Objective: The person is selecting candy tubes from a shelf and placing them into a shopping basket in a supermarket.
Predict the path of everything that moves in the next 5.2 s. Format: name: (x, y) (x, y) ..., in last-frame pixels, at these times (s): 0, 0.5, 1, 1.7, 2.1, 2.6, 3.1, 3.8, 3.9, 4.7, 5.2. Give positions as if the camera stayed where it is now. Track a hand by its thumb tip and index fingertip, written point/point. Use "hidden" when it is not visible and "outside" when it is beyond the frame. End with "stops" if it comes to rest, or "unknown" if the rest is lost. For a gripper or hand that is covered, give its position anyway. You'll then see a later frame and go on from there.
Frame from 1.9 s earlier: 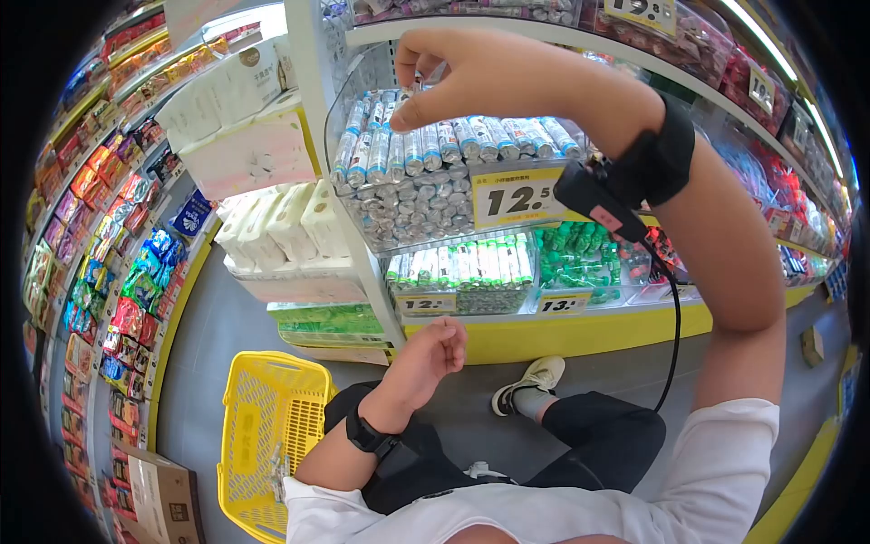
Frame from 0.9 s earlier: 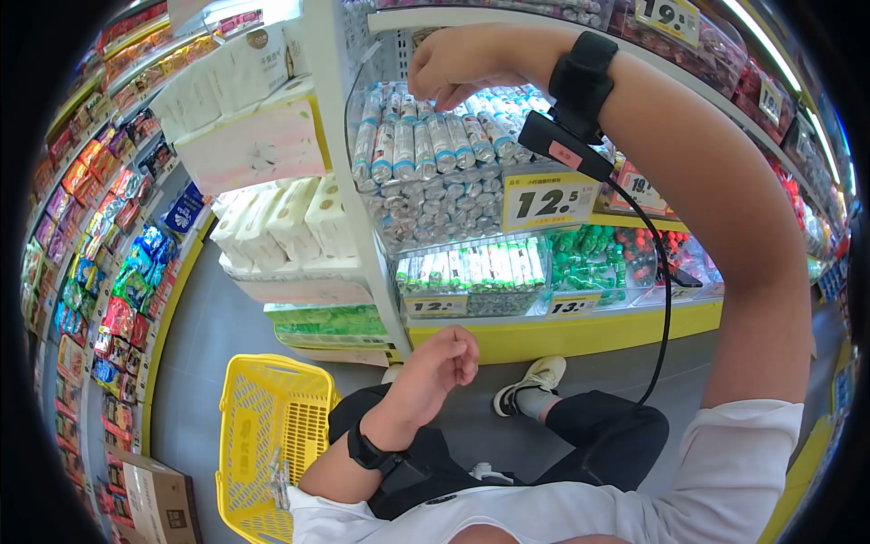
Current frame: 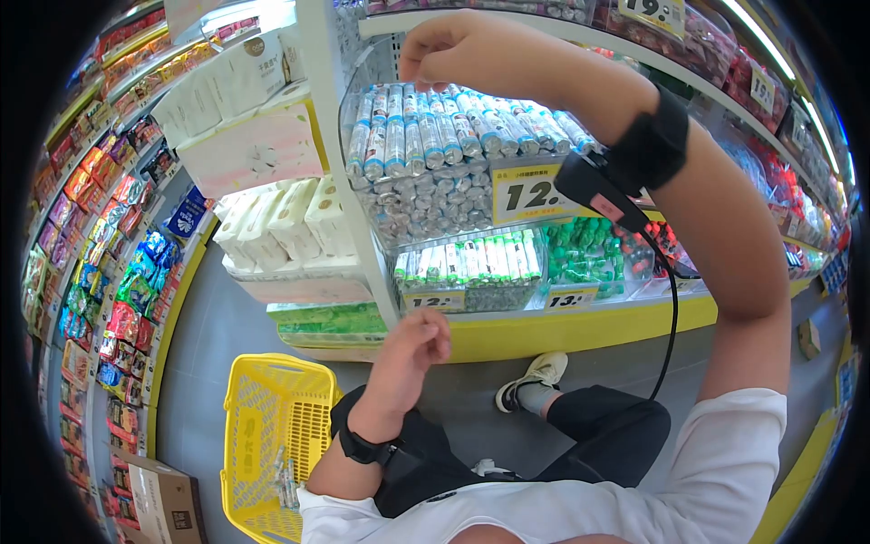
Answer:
white candy tube with blue ends: hidden hidden hidden hidden hidden hidden (289, 429) (437, 353) (453, 354) (475, 260) (431, 83)
left hand: (428, 323)/(440, 334) (297, 396)/(299, 399) (326, 482)/(324, 478) (327, 502)/(325, 498) (325, 506)/(324, 503) (323, 510)/(322, 506) (292, 423)/(292, 421) (431, 338)/(446, 326) (442, 338)/(460, 330) (441, 327)/(457, 335) (453, 330)/(462, 342)
right hand: (417, 78)/(410, 80) (542, 330)/(529, 324) (523, 385)/(521, 382) (515, 395)/(510, 393) (517, 397)/(514, 396) (521, 398)/(520, 397) (517, 395)/(516, 392) (465, 396)/(460, 352) (464, 391)/(460, 349) (495, 316)/(499, 251) (431, 115)/(429, 77)

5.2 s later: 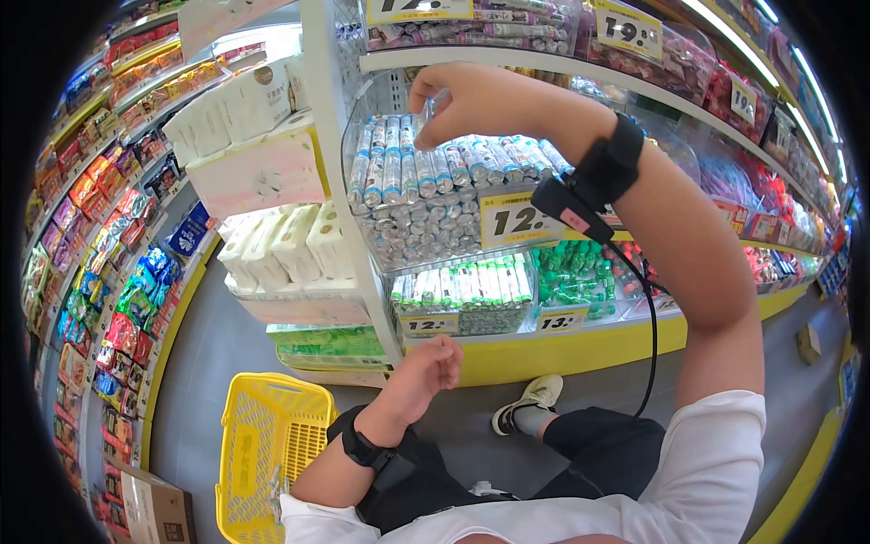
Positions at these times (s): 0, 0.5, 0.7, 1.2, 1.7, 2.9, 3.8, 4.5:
white candy tube with blue ends: hidden hidden hidden hidden hidden hidden (317, 507) (302, 404)
left hand: (446, 347)/(454, 359) (443, 354)/(452, 364) (439, 355)/(448, 367) (438, 356)/(447, 367) (360, 369)/(371, 372) (325, 526)/(323, 520) (321, 509)/(316, 505) (294, 407)/(306, 393)
right hand: (424, 147)/(423, 111) (406, 138)/(412, 127) (409, 124)/(414, 129) (444, 118)/(439, 115) (552, 203)/(570, 147) (534, 217)/(567, 150) (533, 221)/(563, 155) (511, 347)/(511, 321)

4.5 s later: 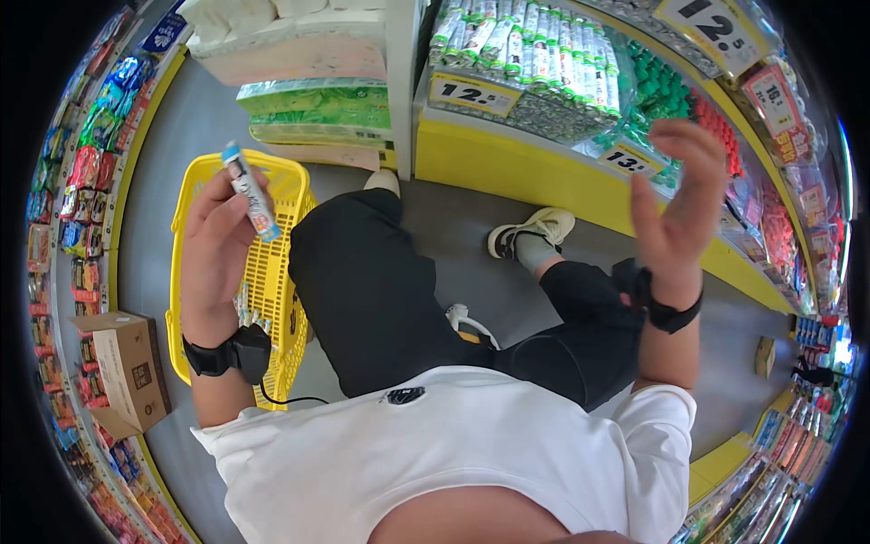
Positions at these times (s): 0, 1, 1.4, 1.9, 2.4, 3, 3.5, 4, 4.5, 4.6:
white candy tube with blue ends: (252, 193) (552, 179) hidden hidden hidden hidden hidden hidden hidden hidden
left hand: (237, 200)/(261, 173) (508, 157)/(519, 189) (509, 164)/(515, 191) (512, 166)/(518, 190) (504, 168)/(508, 195) (277, 155)/(300, 157) (231, 267)/(235, 270) (260, 331)/(262, 326) (280, 356)/(277, 351) (280, 353)/(276, 347)
right hand: (637, 174)/(666, 140) (547, 243)/(578, 169) unknown

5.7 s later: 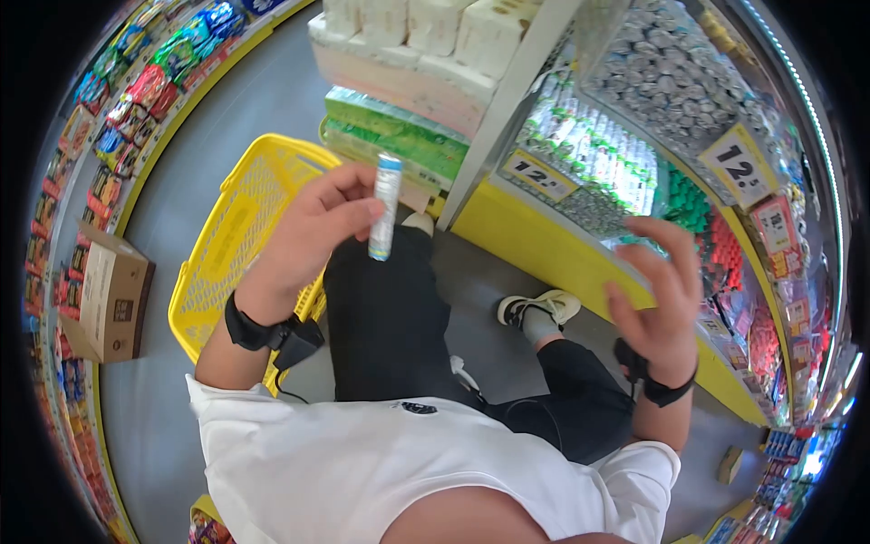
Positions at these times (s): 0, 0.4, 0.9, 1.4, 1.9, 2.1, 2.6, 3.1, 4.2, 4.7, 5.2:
white candy tube with blue ends: (385, 207) (551, 252) (670, 214) (751, 40) (718, 36) hidden hidden hidden hidden hidden hidden
left hand: (374, 206)/(391, 184) (547, 246)/(557, 244) (556, 231)/(559, 257) (561, 233)/(557, 254) (559, 237)/(557, 260) (561, 238)/(558, 261) (556, 236)/(555, 259) (344, 185)/(352, 194) (272, 345)/(271, 336) (270, 346)/(273, 339) (269, 286)/(267, 281)
right hand: (615, 281)/(628, 249) (551, 302)/(569, 245) (650, 270)/(693, 207) (748, 56)/(749, 35) (717, 44)/(712, 29) (723, 34)/(711, 28) (760, 57)/(746, 45) (789, 189)/(802, 176) (754, 202)/(776, 196) (755, 200)/(779, 193) (751, 211)/(777, 200)

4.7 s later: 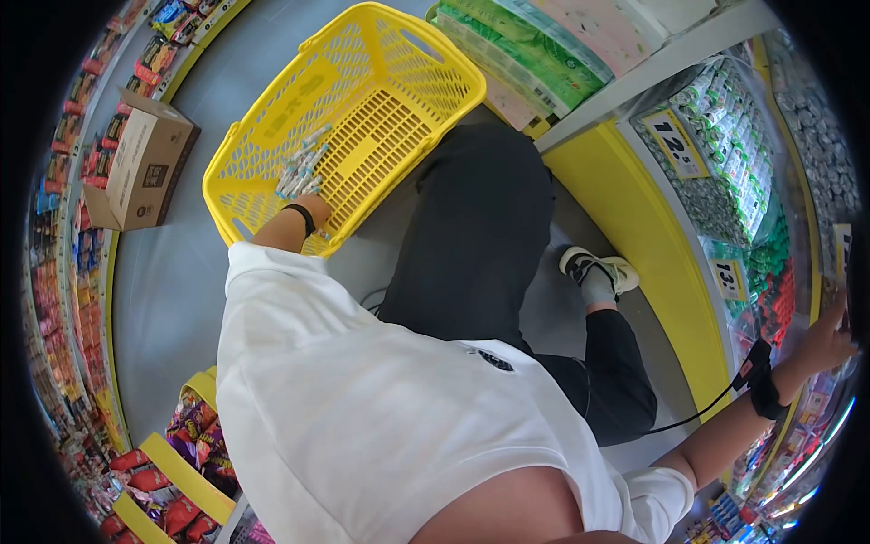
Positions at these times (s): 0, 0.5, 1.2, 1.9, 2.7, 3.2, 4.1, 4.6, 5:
white candy tube with blue ends: hidden (334, 151) (703, 216) (731, 259) hidden hidden hidden hidden hidden
left hand: (312, 229)/(316, 222) (331, 163)/(330, 156) (699, 224)/(708, 196) (731, 246)/(725, 246) (728, 247)/(716, 261) (731, 254)/(718, 267) (708, 168)/(700, 186) (358, 108)/(359, 113) (322, 165)/(319, 161)

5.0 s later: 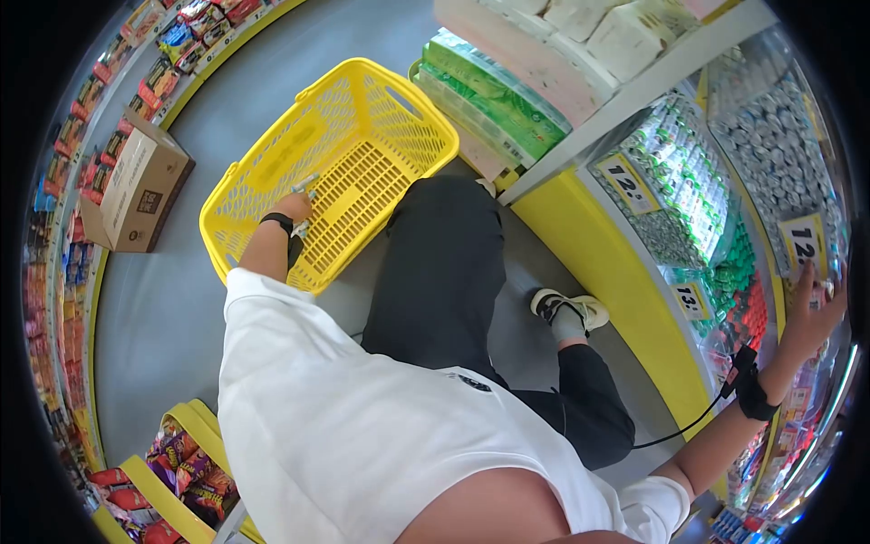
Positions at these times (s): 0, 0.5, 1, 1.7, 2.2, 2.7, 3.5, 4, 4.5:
white candy tube with blue ends: hidden hidden (305, 207) (513, 201) (607, 263) (772, 271) hidden (821, 137) hidden
left hand: (310, 210)/(307, 206) (298, 230)/(304, 225) (307, 209)/(305, 199) (519, 175)/(526, 138) (619, 237)/(621, 211) (623, 226)/(626, 233) (637, 236)/(632, 250) stops
right hand: (813, 262)/(842, 262) (810, 270)/(832, 268) (810, 272)/(832, 270) (633, 299)/(659, 269) (593, 304)/(628, 246) (744, 306)/(790, 268) unknown

